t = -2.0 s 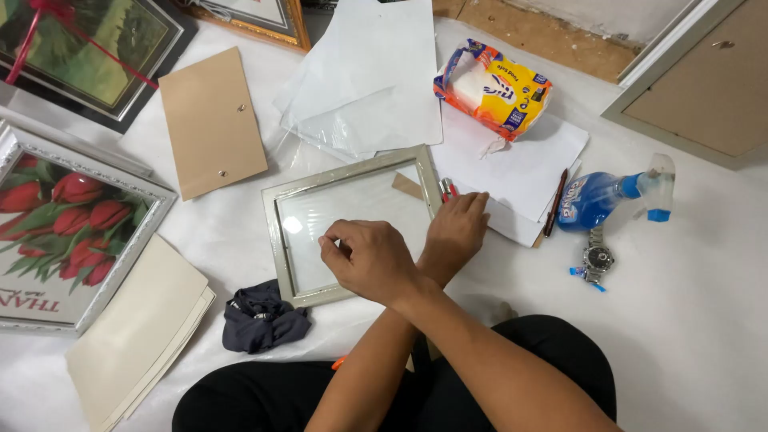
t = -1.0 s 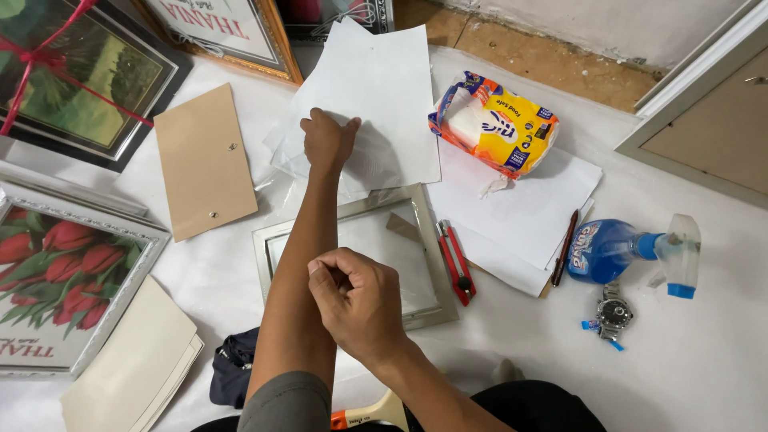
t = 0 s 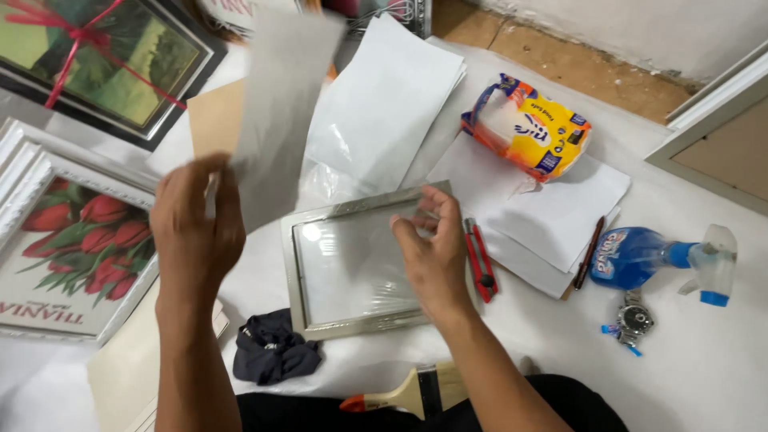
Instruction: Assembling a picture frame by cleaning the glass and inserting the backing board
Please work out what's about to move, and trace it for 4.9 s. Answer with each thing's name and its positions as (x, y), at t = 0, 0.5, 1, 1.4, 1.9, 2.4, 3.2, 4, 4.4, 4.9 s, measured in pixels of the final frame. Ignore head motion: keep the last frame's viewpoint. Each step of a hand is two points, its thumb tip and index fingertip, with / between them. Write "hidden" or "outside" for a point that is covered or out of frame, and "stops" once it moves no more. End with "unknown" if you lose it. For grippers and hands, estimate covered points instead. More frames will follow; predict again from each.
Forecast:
white sheet of printed paper: (281, 114) (265, 309) (357, 281) (352, 273) (351, 267) (353, 263) (364, 268) (373, 264) (379, 263) (379, 263)
left hand: (227, 172)/(226, 160) (210, 304)/(218, 299) (280, 284)/(259, 271) (302, 295)/(269, 270) (295, 290)/(267, 267) (292, 293)/(265, 265) (329, 317)/(306, 253) (327, 319)/(305, 251) (326, 321)/(304, 251) (351, 191)/(341, 163)
right hand: (395, 221)/(424, 194) (337, 291)/(329, 275) (432, 261)/(452, 241) (394, 275)/(413, 236) (392, 285)/(405, 244) (414, 281)/(415, 238) (393, 272)/(414, 225) (397, 280)/(417, 223) (404, 280)/(418, 222) (379, 262)/(402, 218)

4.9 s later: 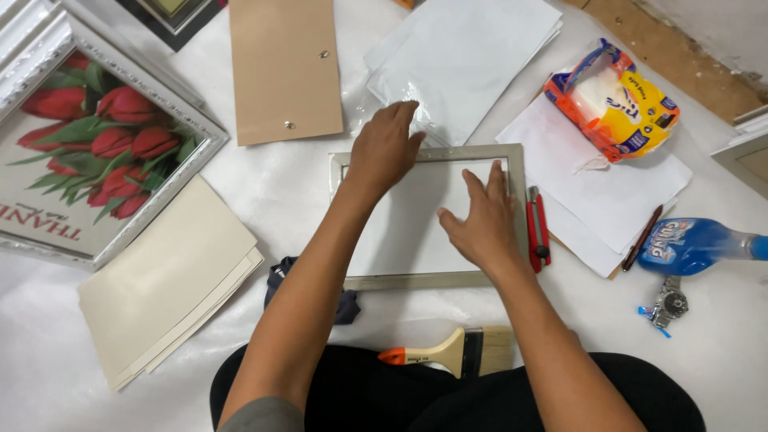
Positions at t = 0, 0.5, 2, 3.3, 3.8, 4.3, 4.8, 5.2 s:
clear plastic film: (410, 115) (424, 108) (411, 218) (407, 225) (404, 230) (408, 228) (424, 232) (429, 233)
left hand: (419, 137)/(414, 105) (424, 80)/(422, 88) (411, 295)/(409, 228) (414, 273)/(417, 253) (407, 273)/(409, 240) (413, 289)/(423, 252) (404, 296)/(388, 253) (403, 293)/(381, 259)
right hand: (441, 215)/(467, 174) (460, 188)/(482, 160) (441, 238)/(446, 203) (350, 216)/(365, 180) (429, 214)/(449, 190) (447, 326)/(449, 315) (474, 285)/(480, 242) (477, 273)/(481, 247)

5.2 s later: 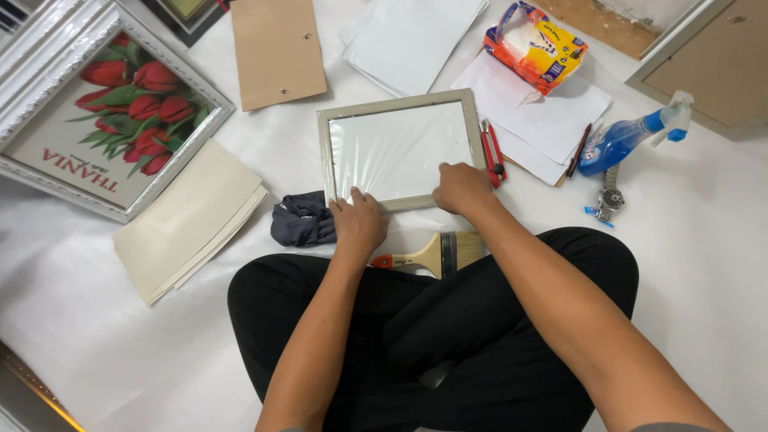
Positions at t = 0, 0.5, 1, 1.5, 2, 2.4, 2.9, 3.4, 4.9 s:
clear plastic film: (401, 155) (407, 140) (404, 132) (397, 159) (397, 159) (397, 159) (397, 159) (397, 159) (404, 155)
brown backing board: (277, 50) (277, 50) (277, 50) (273, 44) (266, 23) (365, 91) (400, 115) (388, 113) (552, 46)
left hand: (385, 223)/(365, 197) (372, 179)/(356, 187) (377, 166)/(360, 150) (276, 78)/(284, 99) (264, 76)/(264, 79) (299, 134)/(305, 133) (321, 132)/(330, 132) (306, 119)/(315, 123) (404, 200)/(406, 177)
right hand: (444, 192)/(447, 175) (434, 197)/(438, 190) (412, 202)/(410, 182) (403, 207)/(399, 190) (406, 156)/(407, 139) (451, 85)/(481, 58) (464, 96)/(460, 95) (457, 96)/(455, 85) (586, 58)/(562, 51)

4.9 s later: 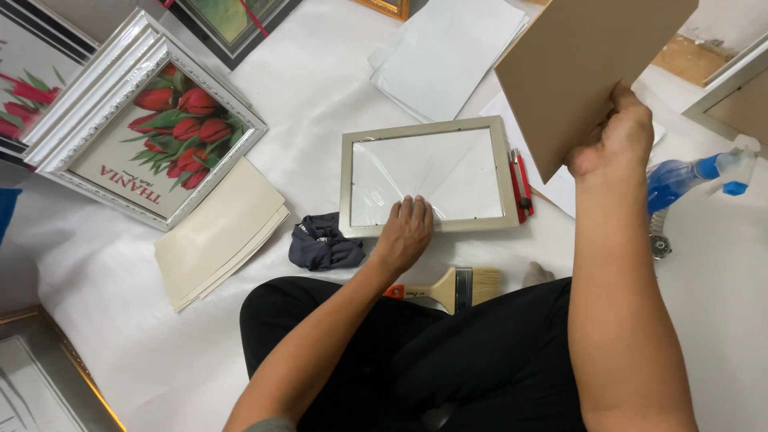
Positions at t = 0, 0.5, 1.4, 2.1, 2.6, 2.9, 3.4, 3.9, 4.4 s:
silver-grey picture frame: (427, 176) (412, 91) (421, 183) (376, 198) stops
white sheet of printed paper: (426, 176) (415, 94) (420, 183) (377, 199) (377, 199) (377, 199) (377, 199) (377, 199) hidden
clear plastic film: (424, 176) (421, 179) (417, 184) (391, 205) (391, 205) (391, 205) (391, 205) hidden hidden
brown backing board: (590, 66) (607, 68) (598, 47) (377, 81) (371, 120) (378, 133) (385, 143) (389, 160) (392, 170)
left hand: (419, 224)/(423, 201) (385, 70)/(403, 64) (402, 242)/(420, 219) (322, 155)/(324, 145) (309, 151)/(311, 134) (315, 153)/(313, 140) (325, 160)/(324, 156) (331, 172)/(328, 169) (335, 181)/(332, 179)
right hand: (626, 86)/(599, 75) (641, 89)/(613, 77) (643, 79)/(628, 77) (417, 140)/(421, 126) (444, 130)/(462, 81) (451, 149)/(469, 105) (457, 160)/(475, 122) (462, 181)/(478, 148) (460, 191)/(479, 159)

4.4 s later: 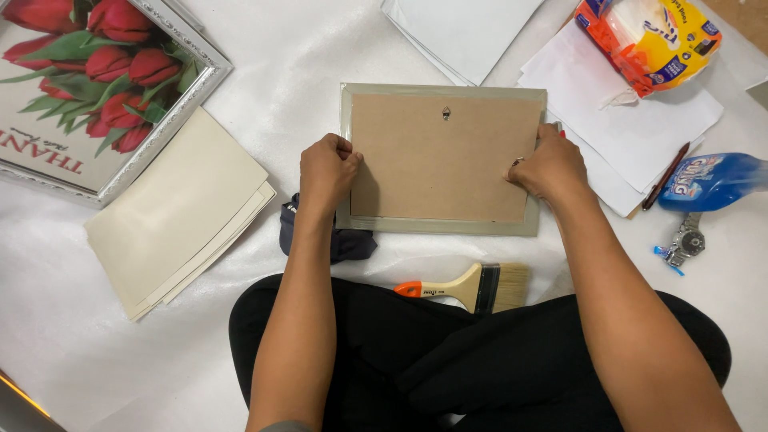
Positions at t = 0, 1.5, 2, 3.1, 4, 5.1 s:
left hand: (355, 158)/(349, 154) (347, 168)/(350, 163) (328, 157)/(323, 150) (351, 160)/(339, 154) (352, 157)/(345, 155) (360, 161)/(346, 147)
right hand: (513, 181)/(536, 139) (508, 183)/(524, 176) (448, 185)/(473, 149) (343, 197)/(377, 133) (338, 198)/(371, 140) (393, 211)/(378, 156)

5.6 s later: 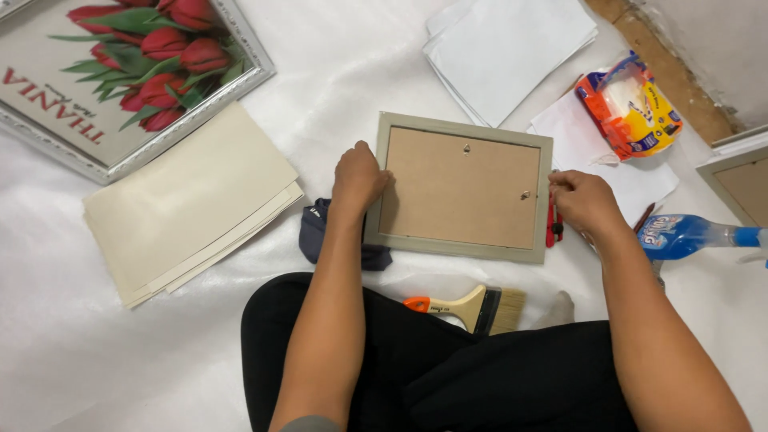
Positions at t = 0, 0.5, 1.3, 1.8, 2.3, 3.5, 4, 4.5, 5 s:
paintbrush with orange-tipped handle: (469, 308) (469, 308) (466, 300) (468, 238) (538, 203) (453, 145) (540, 169) (590, 134) (572, 184)
left hand: (386, 178)/(368, 162) (388, 178)/(380, 175) (383, 182)/(361, 174) (386, 193)/(362, 177) (390, 192)/(364, 177) (452, 228)/(439, 178) (452, 223)/(438, 171) stops
right hand: (557, 196)/(549, 181) (549, 193)/(537, 191) (447, 299)/(445, 283) (483, 223)/(480, 231) (561, 201)/(556, 204) (469, 171)/(463, 154) (568, 170)/(556, 163) (613, 132)/(610, 130) (599, 167)/(595, 184)

